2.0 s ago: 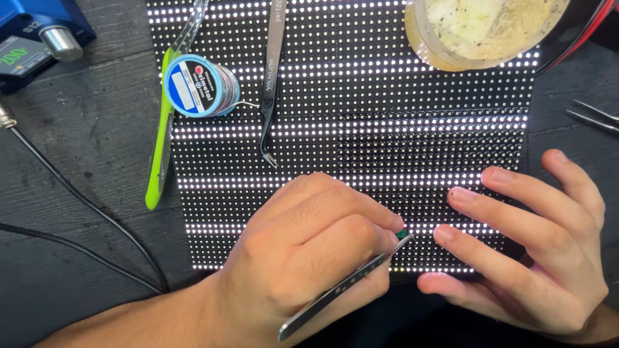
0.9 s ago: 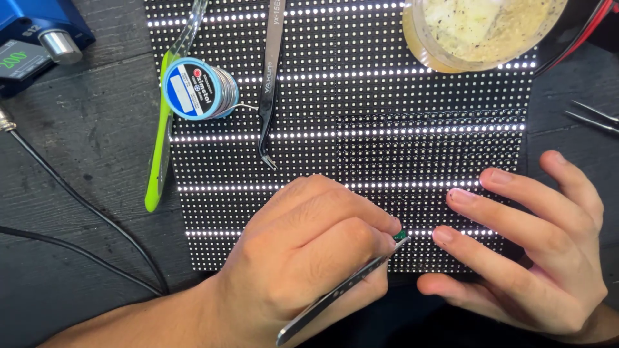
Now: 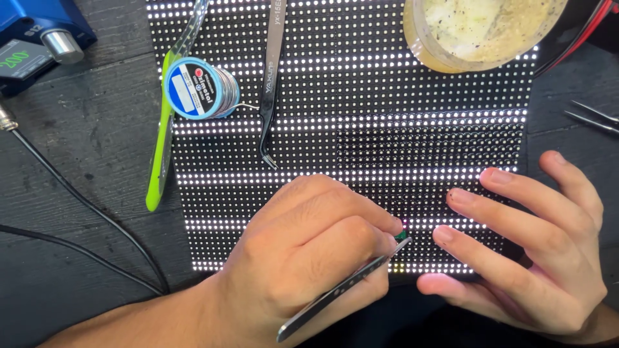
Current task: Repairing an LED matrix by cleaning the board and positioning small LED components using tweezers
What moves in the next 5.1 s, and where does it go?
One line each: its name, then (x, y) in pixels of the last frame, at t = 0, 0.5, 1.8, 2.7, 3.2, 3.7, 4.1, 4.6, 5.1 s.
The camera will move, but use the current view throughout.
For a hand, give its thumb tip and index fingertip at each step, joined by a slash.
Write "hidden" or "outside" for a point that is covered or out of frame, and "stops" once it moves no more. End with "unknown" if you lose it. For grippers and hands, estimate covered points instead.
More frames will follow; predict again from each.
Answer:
curved metal tweezers with perforated grip: (341, 287) (341, 286) (386, 331) outside outside (336, 291) (341, 292) (347, 295) (357, 302)
left hand: (392, 253)/(380, 254) (392, 251)/(382, 250) (453, 303)/(446, 302) outside (413, 331)/(434, 329) (382, 270)/(399, 255) (399, 271)/(392, 265) (390, 260)/(394, 262) (399, 269)/(404, 263)
right hand: (424, 279)/(442, 233) (427, 282)/(444, 234) (458, 321)/(486, 266) outside outside/(563, 290) (432, 305)/(480, 188) (429, 299)/(475, 183) (428, 297)/(475, 186) (433, 291)/(482, 181)

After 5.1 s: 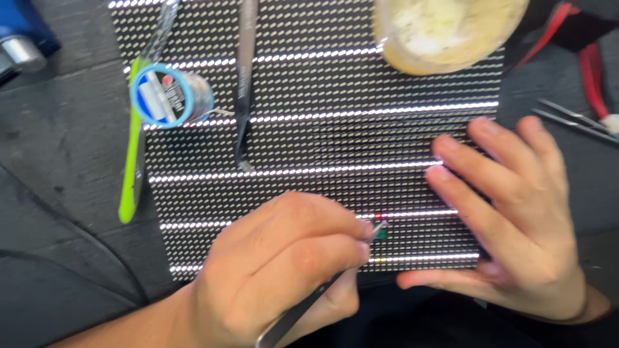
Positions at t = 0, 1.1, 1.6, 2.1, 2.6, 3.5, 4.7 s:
curved metal tweezers with perforated grip: (317, 293) (363, 277) (334, 303) (321, 300) (310, 302) (309, 304) (309, 308)
left hand: (356, 258)/(362, 254) (393, 262)/(409, 257) (388, 272)/(391, 263) (363, 251)/(362, 260) (344, 246)/(354, 257) (346, 254)/(355, 260) (346, 258)/(353, 257)
right hand: (402, 282)/(440, 174) outside/(498, 225) (580, 284)/(539, 214) (409, 308)/(452, 206) (402, 285)/(448, 201) (407, 285)/(425, 207) (400, 282)/(422, 206)

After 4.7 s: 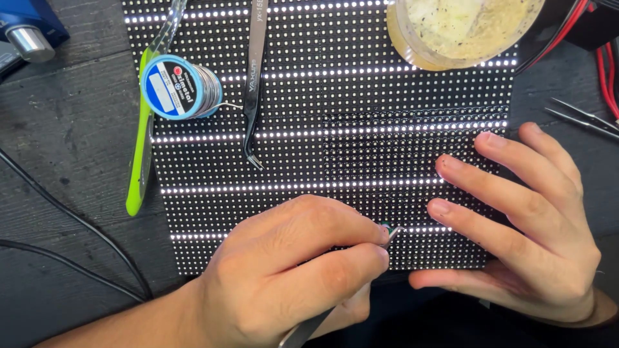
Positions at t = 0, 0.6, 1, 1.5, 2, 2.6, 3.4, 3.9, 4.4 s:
curved metal tweezers with perforated grip: (331, 307) (328, 309) (328, 308) (334, 311) (339, 307) (342, 305) (343, 304) (343, 300) (344, 298)

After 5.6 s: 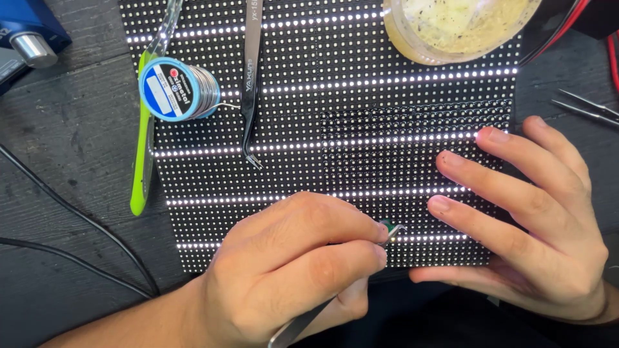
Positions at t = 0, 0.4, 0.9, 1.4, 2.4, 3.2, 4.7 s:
curved metal tweezers with perforated grip: (329, 299) (327, 296) (327, 288) (327, 288) (332, 302) (342, 243) (373, 234)
left hand: (366, 250)/(374, 256) (364, 242)/(374, 253) (369, 242)/(371, 248) (369, 238)/(371, 248) (375, 266)/(373, 251) (362, 239)/(364, 243) (393, 260)/(384, 233)
right hand: (417, 277)/(442, 202) (418, 280)/(440, 202) (419, 280)/(444, 203) (419, 277)/(444, 203) (418, 274)/(442, 198) (412, 267)/(437, 196) (421, 254)/(439, 188)

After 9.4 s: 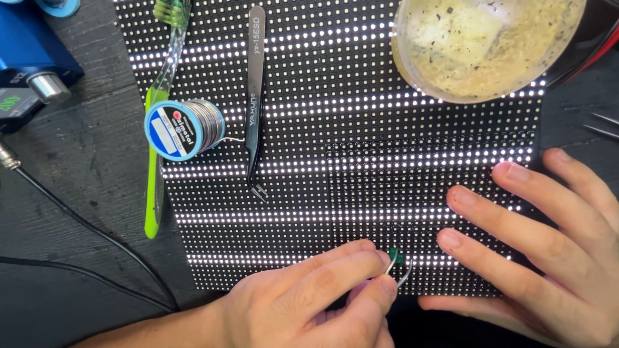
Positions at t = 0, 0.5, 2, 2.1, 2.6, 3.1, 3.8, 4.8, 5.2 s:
left hand: (397, 325)/(385, 285) (397, 319)/(384, 282) (397, 330)/(384, 290) (395, 332)/(385, 287) (395, 327)/(382, 287) (385, 327)/(375, 288) (377, 294)/(381, 282) (392, 318)/(382, 290) (393, 312)/(381, 288)
right hand: (425, 301)/(451, 233) (424, 301)/(450, 234) (426, 302)/(452, 234) (425, 304)/(452, 236) (425, 301)/(451, 234) (418, 296)/(442, 233) (431, 288)/(444, 224) (432, 295)/(455, 235) (433, 293)/(457, 230)

